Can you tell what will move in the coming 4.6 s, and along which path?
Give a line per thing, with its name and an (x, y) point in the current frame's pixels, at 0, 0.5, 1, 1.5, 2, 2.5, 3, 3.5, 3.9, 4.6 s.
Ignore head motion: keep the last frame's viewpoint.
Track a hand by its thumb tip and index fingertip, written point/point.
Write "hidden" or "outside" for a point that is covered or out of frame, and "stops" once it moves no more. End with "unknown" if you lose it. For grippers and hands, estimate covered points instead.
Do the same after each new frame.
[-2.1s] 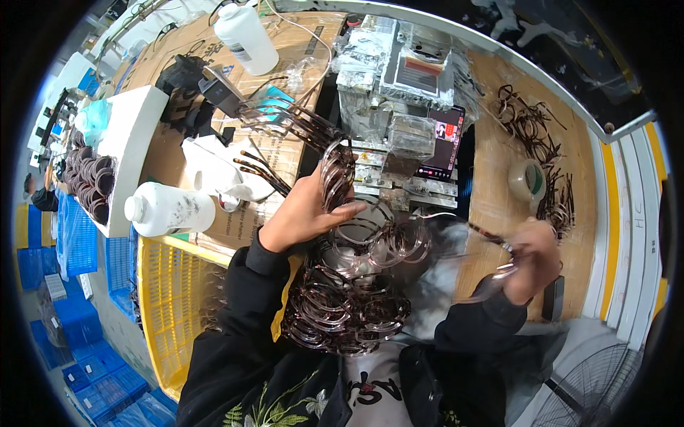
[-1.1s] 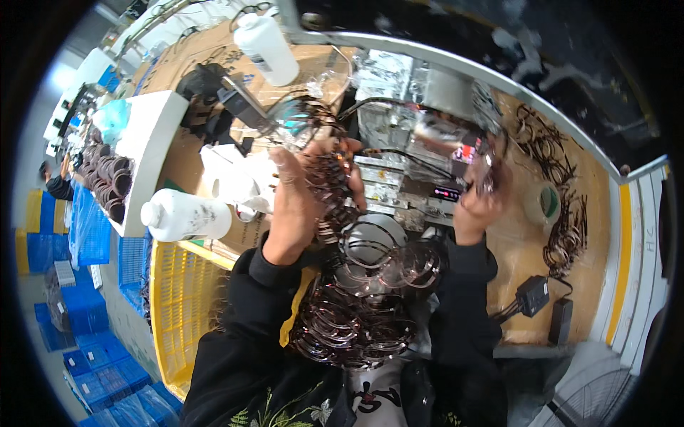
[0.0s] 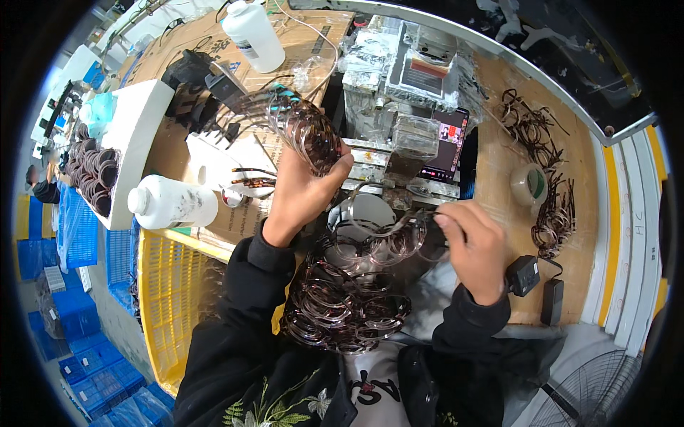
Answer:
bunch of brown eyeglass frames: (310, 137) (294, 152) (308, 156) (303, 146) (283, 159) (292, 164) (314, 165) (298, 157) (210, 232) (228, 335)
tortoiseshell eyeglass frame: (406, 226) (476, 110) (461, 141) hidden hidden hidden hidden hidden hidden hidden
tortoiseshell eyeglass frame: hidden hidden hidden hidden (517, 166) (478, 115) (411, 211) (352, 198) hidden hidden
left hand: (350, 158)/(335, 137) (309, 138)/(311, 119) (242, 125)/(327, 118) (345, 161)/(305, 97) (239, 136)/(282, 106) (256, 142)/(294, 119) (252, 121)/(335, 115) (210, 165)/(298, 91) (223, 253)/(205, 168) (232, 321)/(232, 327)
right hand: (442, 219)/(446, 213) (475, 131)/(467, 119) (472, 159)/(468, 145) (415, 208)/(421, 186) (501, 170)/(499, 157) (468, 128)/(458, 132) (461, 191)/(458, 179) (417, 196)/(397, 154) (405, 195)/(388, 160) (442, 208)/(441, 199)

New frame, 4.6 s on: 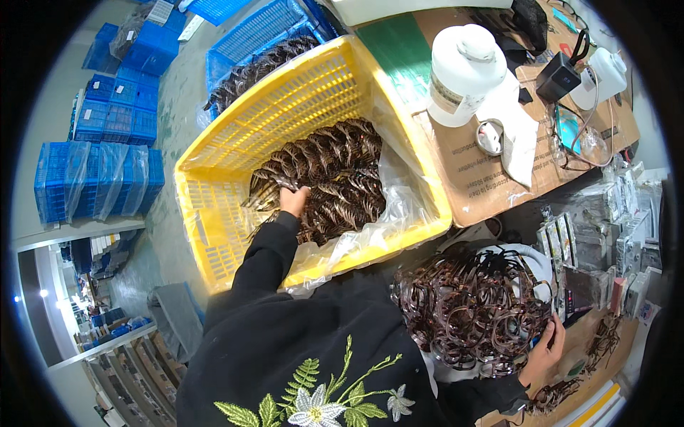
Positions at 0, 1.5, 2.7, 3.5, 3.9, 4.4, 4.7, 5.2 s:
bunch of brown eyeglass frames: hidden hidden hidden hidden hidden (566, 282) (561, 268) (577, 207)
tortoiseshell eyeglass frame: hidden (618, 306) (556, 281) (582, 212) (627, 258) hidden hidden hidden
tortoiseshell eyeglass frame: hidden hidden (473, 382) (614, 305) (609, 278) hidden hidden hidden
tortoiseshell eyeglass frame: hidden hidden hidden hidden hidden (497, 342) (512, 411) (617, 309)
left hand: (307, 188)/(300, 192) (308, 176)/(300, 182) (511, 326)/(570, 277) (583, 229)/(591, 207) (619, 298)/(627, 265) (531, 314)/(570, 282) (536, 303)/(560, 273) (568, 241)/(591, 214)
right hand: (552, 322)/(554, 315) (607, 305)/(602, 300) (493, 395)/(504, 394) (604, 304)/(608, 300) (591, 318)/(597, 315) (509, 353)/(521, 353) (531, 408)/(536, 405) (605, 308)/(608, 304)

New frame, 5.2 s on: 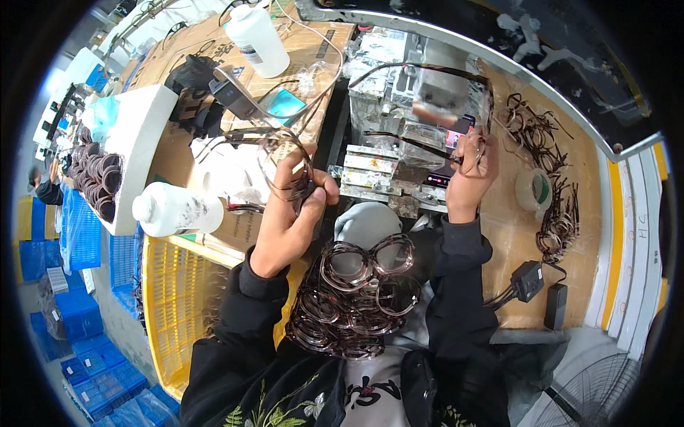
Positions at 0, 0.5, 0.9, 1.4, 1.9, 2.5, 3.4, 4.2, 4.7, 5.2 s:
bunch of brown eyeglass frames: (291, 171) (331, 144) (300, 154) (303, 172) (311, 175) (304, 170) (300, 173) (312, 172) (319, 174) (306, 186)
tortoiseshell eyeglass frame: (478, 123) (382, 183) hidden hidden hidden hidden hidden hidden hidden hidden
tortoiseshell eyeglass frame: (374, 290) (374, 290) (383, 298) (480, 120) (435, 177) hidden hidden hidden hidden hidden
tortoiseshell eyeglass frame: hidden hidden (370, 258) (370, 258) (370, 258) (371, 258) (480, 119) hidden hidden hidden
tortoiseshell eyeglass frame: hidden hidden hidden hidden hidden hidden hidden hidden (414, 295) (478, 118)
left hand: (321, 193)/(314, 148) (375, 198)/(366, 126) (328, 163)/(319, 117) (320, 180)/(314, 138) (242, 159)/(338, 142) (332, 180)/(314, 131) (324, 186)/(319, 145) (355, 196)/(324, 127) (354, 196)/(325, 145) (335, 200)/(313, 146)
right hand: (471, 139)/(471, 131) (428, 186)/(432, 177) (425, 289)/(428, 278) (473, 136)/(465, 138) (461, 174)/(457, 166) (401, 239)/(403, 233) (470, 133)/(464, 134) (399, 291)/(406, 269) (463, 277)/(466, 272) (470, 134)/(462, 137)

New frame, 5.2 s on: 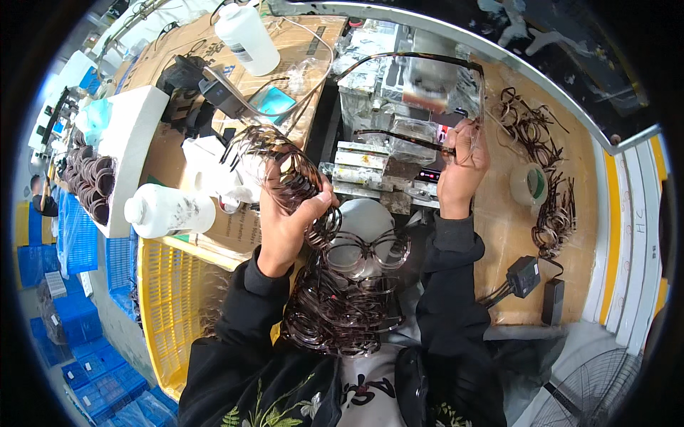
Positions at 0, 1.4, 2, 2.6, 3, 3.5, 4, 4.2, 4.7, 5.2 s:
bunch of brown eyeglass frames: (295, 184) (286, 182) (283, 188) (306, 196) (298, 216) (234, 290) (213, 343) (246, 350) (260, 338) hidden
tortoiseshell eyeglass frame: hidden (440, 316) (470, 114) (410, 235) (347, 232) hidden hidden hidden hidden hidden
left hand: (324, 198)/(302, 143) (309, 198)/(268, 124) (320, 213)/(276, 143) (347, 239)/(338, 168) (350, 293)/(332, 171) (276, 349)/(236, 240) (225, 344)/(221, 336) (248, 340)/(249, 344) (257, 329)/(261, 330) (248, 327)/(253, 323)
right hand: (463, 128)/(454, 131) (474, 294)/(469, 289) (461, 126)/(453, 131) (457, 218)/(456, 204) (422, 238)/(408, 210) (369, 283)/(360, 253) (510, 234)/(507, 232) (508, 242)/(505, 236) (469, 259)/(486, 236) (391, 273)/(399, 263)

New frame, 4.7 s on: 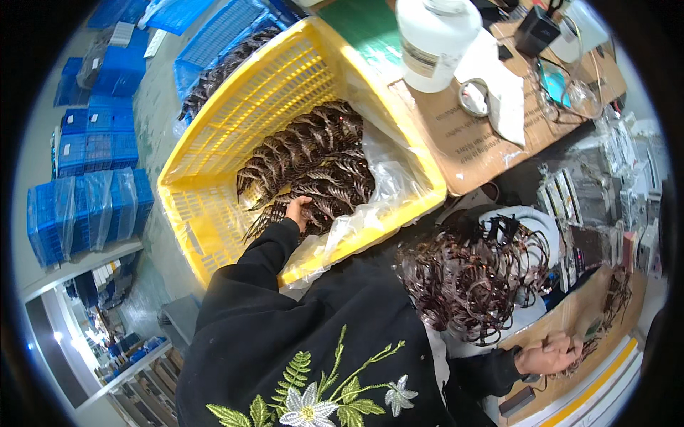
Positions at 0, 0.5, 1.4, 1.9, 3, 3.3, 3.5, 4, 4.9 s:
tortoiseshell eyeglass frame: hidden (529, 267) (621, 322) (628, 268) (586, 180) (565, 162) (565, 163) (585, 183) hidden
tortoiseshell eyeglass frame: hidden hidden hidden hidden (525, 301) (590, 357) (625, 287) (621, 264) hidden
left hand: (305, 199)/(307, 202) (300, 190)/(305, 190) (273, 196)/(276, 197) (397, 197)/(402, 168) (578, 202)/(588, 177) (558, 187)/(570, 164) (557, 195)/(568, 174) (586, 173)/(586, 188) (592, 203)/(603, 171)
right hand: (555, 334)/(575, 333) (520, 293)/(530, 291) (614, 318)/(613, 309) (619, 264)/(614, 263) (531, 320)/(543, 316) (595, 350)/(594, 343) (617, 287)/(617, 282) (615, 268)/(618, 258) (562, 299)/(567, 296)

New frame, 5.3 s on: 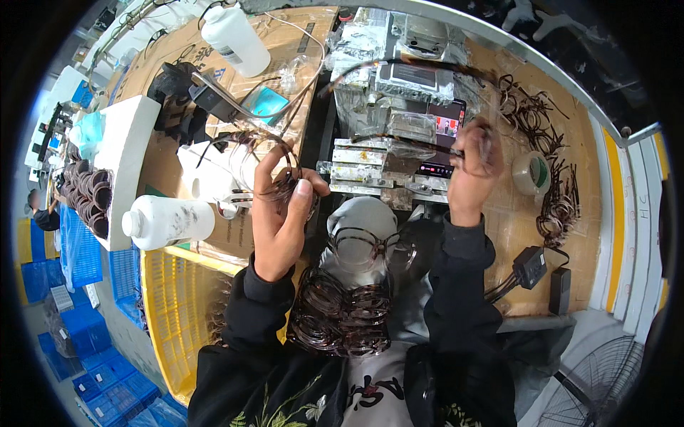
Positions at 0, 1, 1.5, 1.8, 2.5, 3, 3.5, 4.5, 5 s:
bunch of brown eyeglass frames: (276, 171) (292, 176) (272, 179) (274, 188) (299, 179) (275, 184) (290, 186) (277, 184) (268, 184)
tortoiseshell eyeglass frame: (379, 248) (379, 246) (512, 138) (471, 105) hidden hidden hidden hidden hidden
tortoiseshell eyeglass frame: hidden hidden (376, 258) (376, 258) (378, 255) (523, 156) (468, 104) hidden hidden
tortoiseshell eyeglass frame: hidden hidden hidden hidden hidden hidden hidden (353, 285) (498, 126)
left hand: (307, 184)/(286, 143) (336, 192)/(323, 153) (293, 180)/(294, 157) (247, 182)/(286, 162) (341, 194)/(321, 146) (295, 183)/(285, 152) (286, 168)/(306, 153) (315, 181)/(279, 135) (290, 180)/(270, 142)
right hand: (471, 131)/(468, 124) (404, 226)/(404, 207) (497, 147)/(499, 136) (464, 120)/(457, 114) (408, 243)/(406, 226) (508, 165)/(505, 158) (466, 121)/(459, 113) (387, 280)/(390, 272) (500, 150)/(491, 139)

